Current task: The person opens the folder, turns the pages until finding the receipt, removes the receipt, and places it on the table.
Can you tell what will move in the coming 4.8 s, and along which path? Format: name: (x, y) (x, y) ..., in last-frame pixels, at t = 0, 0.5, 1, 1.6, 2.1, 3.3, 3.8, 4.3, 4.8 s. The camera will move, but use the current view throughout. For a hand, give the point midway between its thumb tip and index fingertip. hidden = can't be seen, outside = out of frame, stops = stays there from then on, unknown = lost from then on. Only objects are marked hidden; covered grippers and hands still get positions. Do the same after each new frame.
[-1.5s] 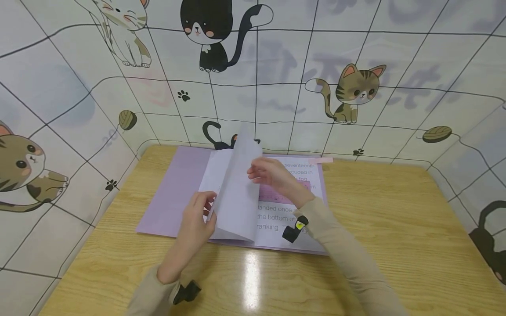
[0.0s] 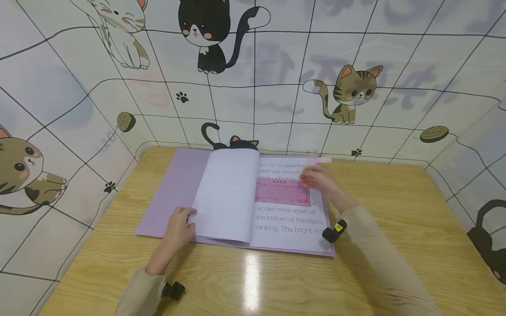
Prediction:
right hand: (306, 172) (309, 177) (306, 181) (305, 186) (304, 188) (306, 185) (307, 183) (309, 182) (319, 179)

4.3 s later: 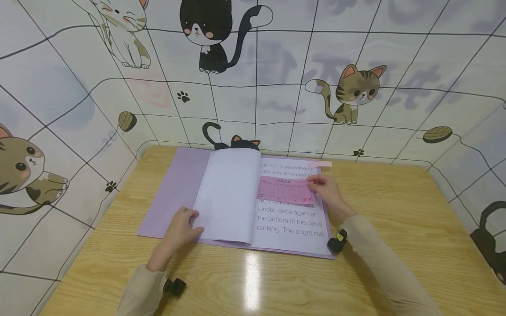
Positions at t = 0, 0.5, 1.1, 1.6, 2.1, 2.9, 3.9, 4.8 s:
pink receipt: (286, 190) (294, 190) (308, 189) (326, 194) (344, 200) (366, 210) (364, 215) (364, 214)
right hand: (311, 182) (320, 180) (335, 179) (353, 185) (373, 193) (398, 205) (390, 205) (389, 200)

